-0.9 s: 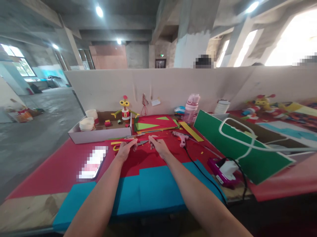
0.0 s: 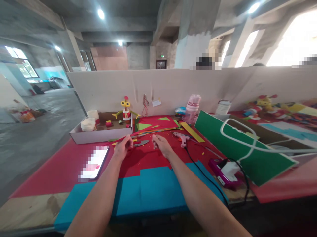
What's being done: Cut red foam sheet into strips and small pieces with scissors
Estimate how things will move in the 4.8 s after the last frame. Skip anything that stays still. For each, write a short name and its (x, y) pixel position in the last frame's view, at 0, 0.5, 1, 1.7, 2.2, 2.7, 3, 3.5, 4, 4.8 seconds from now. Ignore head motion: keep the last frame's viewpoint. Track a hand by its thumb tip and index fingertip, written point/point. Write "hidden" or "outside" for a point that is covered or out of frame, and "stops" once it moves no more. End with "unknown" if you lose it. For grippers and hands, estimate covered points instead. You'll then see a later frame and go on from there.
narrow red foam strip: (141, 135) (145, 141) (145, 142) (144, 141) (144, 141) (136, 141) (137, 157) (139, 150) (141, 151) (141, 153)
left hand: (131, 135)/(132, 143) (143, 142)/(142, 151) (142, 141)/(141, 151) (143, 142)/(143, 150) (140, 140)/(139, 150) (134, 139)/(132, 145) (144, 144)/(140, 145) (147, 146)/(144, 149) (147, 147)/(144, 150) (149, 149)/(145, 152)
right hand: (154, 135)/(155, 141) (146, 140)/(148, 147) (147, 139)/(150, 146) (144, 141)/(147, 149) (147, 140)/(150, 148) (145, 145)/(144, 147) (146, 140)/(143, 142) (145, 141)/(146, 146) (150, 139)/(149, 142) (159, 133)/(157, 135)

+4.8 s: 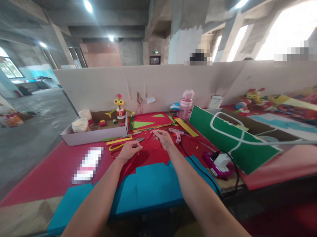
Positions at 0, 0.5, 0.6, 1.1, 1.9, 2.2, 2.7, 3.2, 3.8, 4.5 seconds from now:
narrow red foam strip: (135, 151) (136, 152) (137, 152) (139, 151) (141, 145) (148, 141) (150, 138) (146, 134) (149, 124) (132, 138)
left hand: (143, 147)/(140, 150) (142, 144)/(140, 147) (143, 144)/(140, 148) (146, 147)/(143, 150) (145, 147)/(142, 149) (146, 150)/(144, 152) (140, 145)/(137, 148) (134, 138)/(132, 142) (137, 140)/(135, 140) (134, 136)/(135, 143)
right hand: (153, 130)/(151, 133) (140, 141)/(141, 144) (140, 140)/(141, 144) (152, 131)/(151, 133) (146, 135)/(146, 140) (158, 127)/(158, 131) (163, 125)/(164, 132) (162, 126)/(164, 132) (160, 128)/(162, 130) (143, 135)/(144, 138)

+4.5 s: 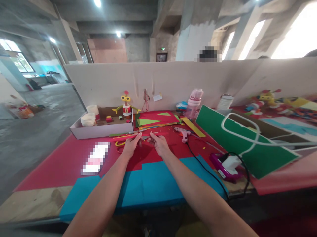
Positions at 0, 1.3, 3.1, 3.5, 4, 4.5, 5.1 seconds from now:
narrow red foam strip: (139, 135) (135, 134) hidden hidden (122, 130) stops
red foam sheet: (158, 118) (158, 118) (159, 117) (159, 111) (160, 146) (153, 157) (152, 160)
left hand: (141, 133)/(142, 140) (142, 133)/(144, 136) (160, 117)/(159, 115) (158, 111)/(160, 112) (146, 152)/(147, 154) (152, 166)/(153, 163) (139, 150)/(141, 153)
right hand: (150, 132)/(151, 135) (150, 135)/(149, 137) (153, 132)/(155, 141) (152, 131)/(155, 141) (176, 147)/(172, 143) (164, 166)/(157, 162) (163, 165)/(157, 162)

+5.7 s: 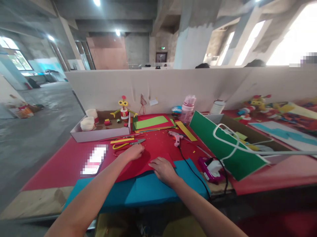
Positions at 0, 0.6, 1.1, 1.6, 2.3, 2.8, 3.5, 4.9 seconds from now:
red foam sheet: (146, 162) (146, 156) stops
left hand: (139, 153)/(141, 155) (140, 166)/(142, 155) (129, 159)/(132, 159) (128, 154)/(126, 159) (128, 156)/(124, 158) (127, 156)/(125, 158) stops
right hand: (154, 170)/(149, 165) (153, 158)/(149, 157) (164, 153)/(163, 154) (165, 153)/(167, 155) (167, 153)/(168, 153) stops

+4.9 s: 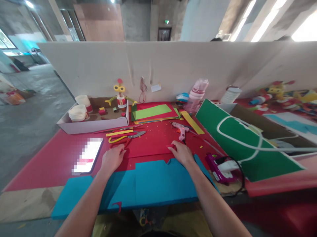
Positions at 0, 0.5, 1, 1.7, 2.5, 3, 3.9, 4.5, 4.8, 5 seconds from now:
left hand: (124, 150)/(123, 150) (124, 150)/(124, 150) (124, 150)/(123, 150) (125, 151)/(135, 143) (133, 156)/(146, 155) (132, 155)/(146, 156) (139, 176)/(136, 155) (133, 171)/(133, 154) (130, 169)/(128, 154) (126, 169)/(124, 154)
right hand: (170, 147)/(171, 147) (170, 148)/(171, 148) (170, 147)/(172, 147) (171, 147)/(169, 139) (147, 168)/(146, 153) (164, 165)/(161, 153) (145, 149)/(148, 138) (141, 151)/(148, 138) (141, 151)/(147, 139) unknown

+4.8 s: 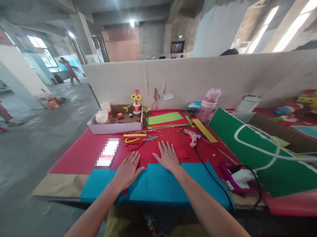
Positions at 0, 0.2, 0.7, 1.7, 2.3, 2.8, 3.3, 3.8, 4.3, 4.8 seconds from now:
narrow red foam strip: (132, 132) (132, 132) (132, 132) (132, 132) (132, 132) (132, 132) (132, 132) (132, 132) (138, 132) (135, 131)
red foam sheet: (158, 155) (157, 155) (157, 154) (164, 153) (165, 153) hidden hidden hidden hidden (164, 153)
left hand: (143, 168)/(142, 154) (140, 168)/(138, 154) (143, 159)/(149, 156) (132, 138)/(133, 139) (128, 132)/(129, 135) (138, 129)/(139, 130) (126, 137)/(128, 138) (136, 133)/(139, 134) (141, 133)/(142, 133) (141, 132)/(142, 133)

